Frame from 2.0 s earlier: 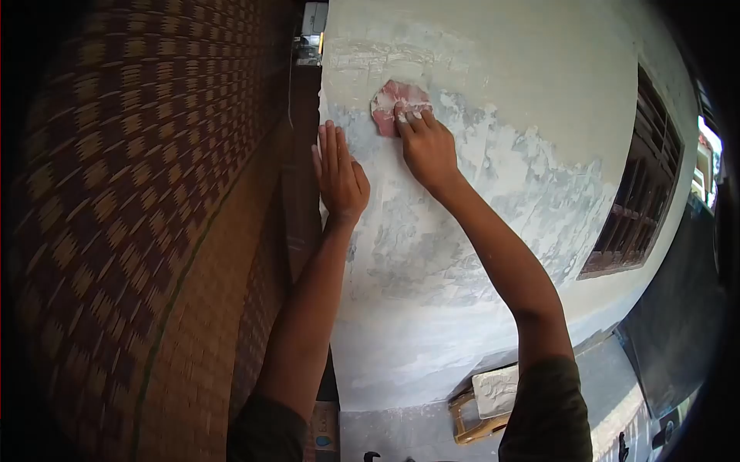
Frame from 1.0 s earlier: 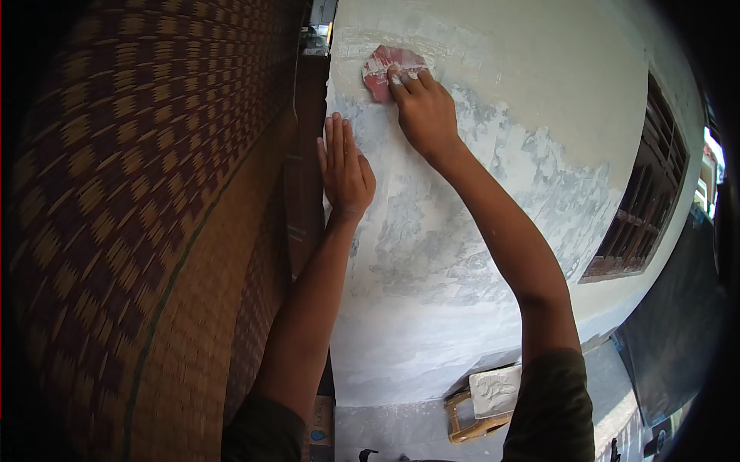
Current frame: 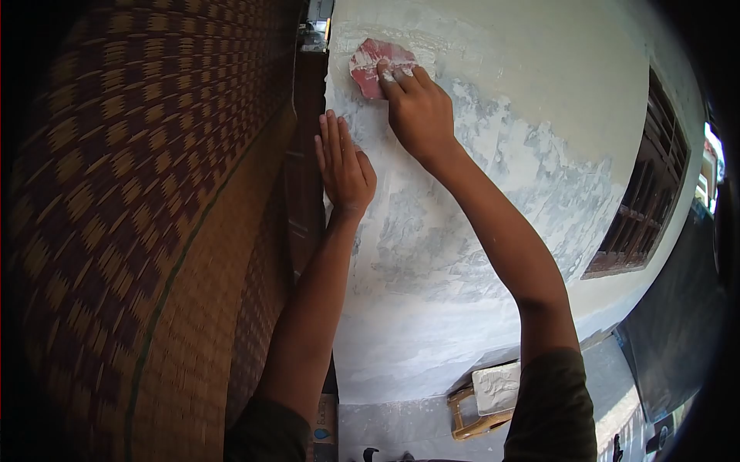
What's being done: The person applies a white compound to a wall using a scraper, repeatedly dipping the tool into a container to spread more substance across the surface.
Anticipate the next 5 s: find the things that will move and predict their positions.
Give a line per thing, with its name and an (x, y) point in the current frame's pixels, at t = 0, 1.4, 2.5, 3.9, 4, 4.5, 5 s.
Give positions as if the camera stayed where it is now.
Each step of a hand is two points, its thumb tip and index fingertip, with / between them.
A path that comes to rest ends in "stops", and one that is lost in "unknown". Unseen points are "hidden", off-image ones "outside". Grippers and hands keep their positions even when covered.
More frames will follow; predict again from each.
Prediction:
red plastic scraper: (380, 67) (381, 118) (392, 132) (400, 80) (393, 106) (391, 79) (411, 90)
right hand: (397, 99)/(382, 70) (394, 144)/(384, 121) (409, 157)/(391, 130) (413, 105)/(400, 82) (405, 135)/(398, 119) (404, 100)/(391, 75) (427, 115)/(414, 87)

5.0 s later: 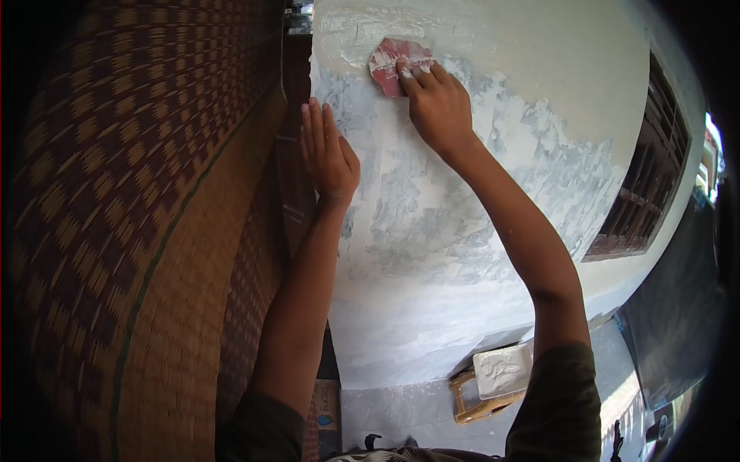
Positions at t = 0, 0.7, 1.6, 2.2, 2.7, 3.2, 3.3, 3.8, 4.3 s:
red plastic scraper: (399, 66) (402, 112) (354, 46) (358, 55) (363, 69) (392, 114) (413, 86) (467, 70) (438, 64)
right hand: (417, 91)/(402, 63) (414, 141)/(405, 117) (373, 71)/(357, 47) (378, 79)/(363, 58) (385, 95)/(368, 69) (412, 139)/(393, 112) (432, 117)/(418, 91) (475, 92)/(471, 93) (446, 95)/(439, 64)

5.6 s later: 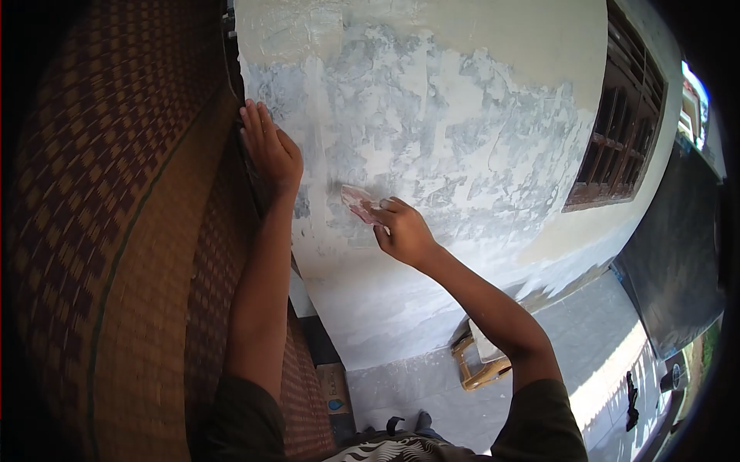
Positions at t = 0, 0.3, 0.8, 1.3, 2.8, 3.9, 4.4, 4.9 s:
red plastic scraper: (362, 204) (452, 249) (527, 286) (533, 326) (515, 375) (487, 325) (501, 332) (492, 325)
left hand: (276, 128)/(262, 103) (356, 205)/(333, 183) (491, 261)/(483, 246) (507, 302)/(500, 291) (486, 345)/(481, 339) (472, 342)/(467, 337) stops
right hand: (381, 223)/(365, 205) (456, 256)/(449, 258) (530, 292)/(525, 289) (536, 329)/(531, 328) (516, 378)/(514, 380) (486, 326)/(486, 327) (502, 333)/(503, 335) (494, 328)/(495, 330)

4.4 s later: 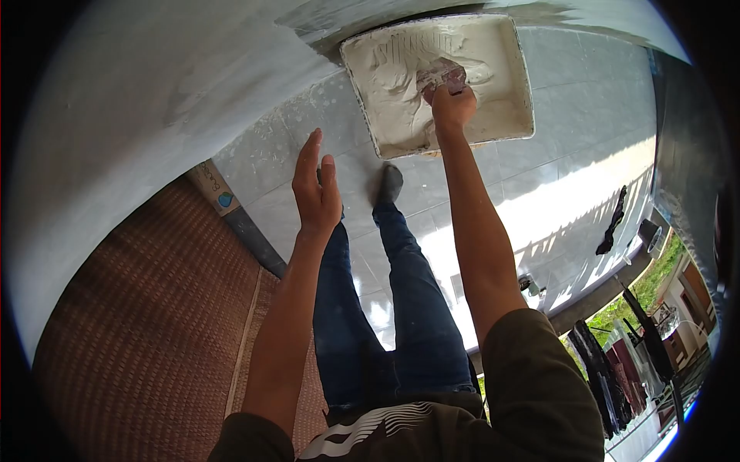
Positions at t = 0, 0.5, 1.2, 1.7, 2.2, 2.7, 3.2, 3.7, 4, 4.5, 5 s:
red plastic scraper: (441, 80) (419, 54) (413, 52) (400, 56) (478, 132) hidden hidden hidden hidden hidden hidden
right hand: (442, 85)/(446, 87) (423, 62)/(428, 64) (415, 58)/(415, 52) (408, 67)/(399, 61) (504, 163)/(481, 116) unknown

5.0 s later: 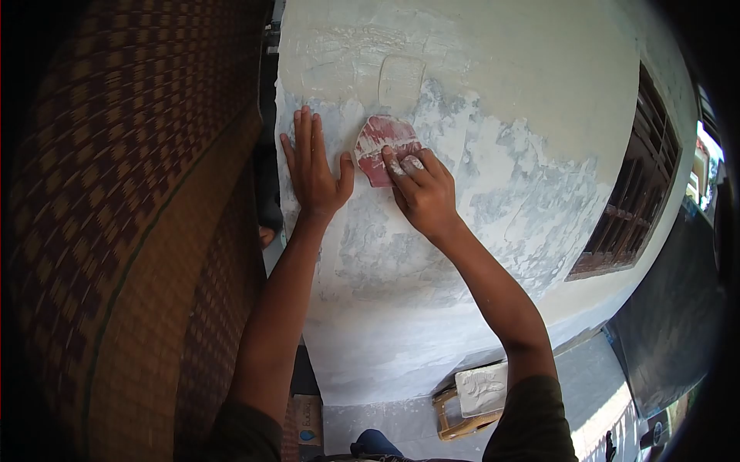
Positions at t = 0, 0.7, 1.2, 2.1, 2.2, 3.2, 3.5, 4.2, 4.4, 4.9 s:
red plastic scraper: (386, 149) (390, 122) (391, 157) (401, 82) (400, 85) (380, 89) (379, 152) (399, 108) (404, 111) (390, 83)
left hand: (343, 151)/(316, 113) (340, 153)/(316, 115) (341, 152)/(315, 116) (335, 151)/(314, 115) (334, 150)/(315, 115) (333, 151)/(314, 115) (329, 149)/(314, 114) stops
right hand: (398, 175)/(386, 145) (400, 152)/(388, 123) (402, 181)/(388, 158) (411, 115)/(411, 113) (408, 118)/(408, 117) (391, 125)/(393, 124) (394, 177)/(393, 177) (411, 141)/(414, 142) (414, 143)/(415, 144) (397, 113)/(398, 114)

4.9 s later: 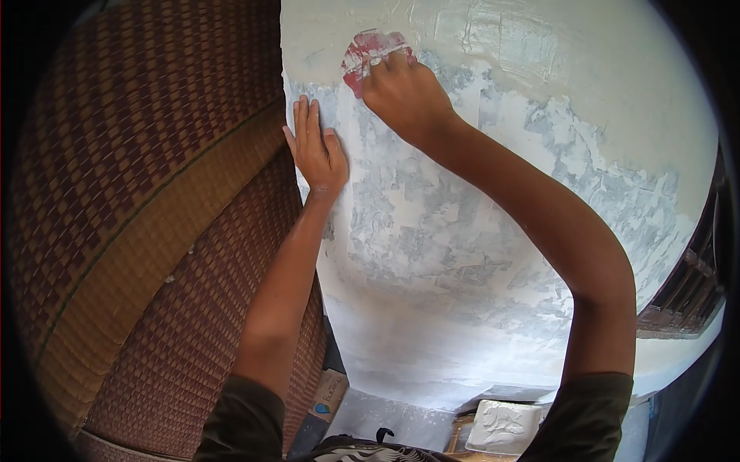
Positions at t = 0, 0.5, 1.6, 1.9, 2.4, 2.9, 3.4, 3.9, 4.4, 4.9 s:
red plastic scraper: (376, 61) (364, 57) (363, 60) (360, 131) (362, 131) (352, 140) (367, 153) (382, 144) (384, 149) (391, 153)
right hand: (390, 93)/(390, 93) (375, 89)/(377, 91) (379, 90)/(377, 89) (382, 158)/(383, 159) (387, 159)/(383, 157) (373, 163)/(373, 163) (387, 174)/(383, 174) (399, 168)/(399, 167) (402, 180)/(401, 181) (410, 185)/(408, 188)

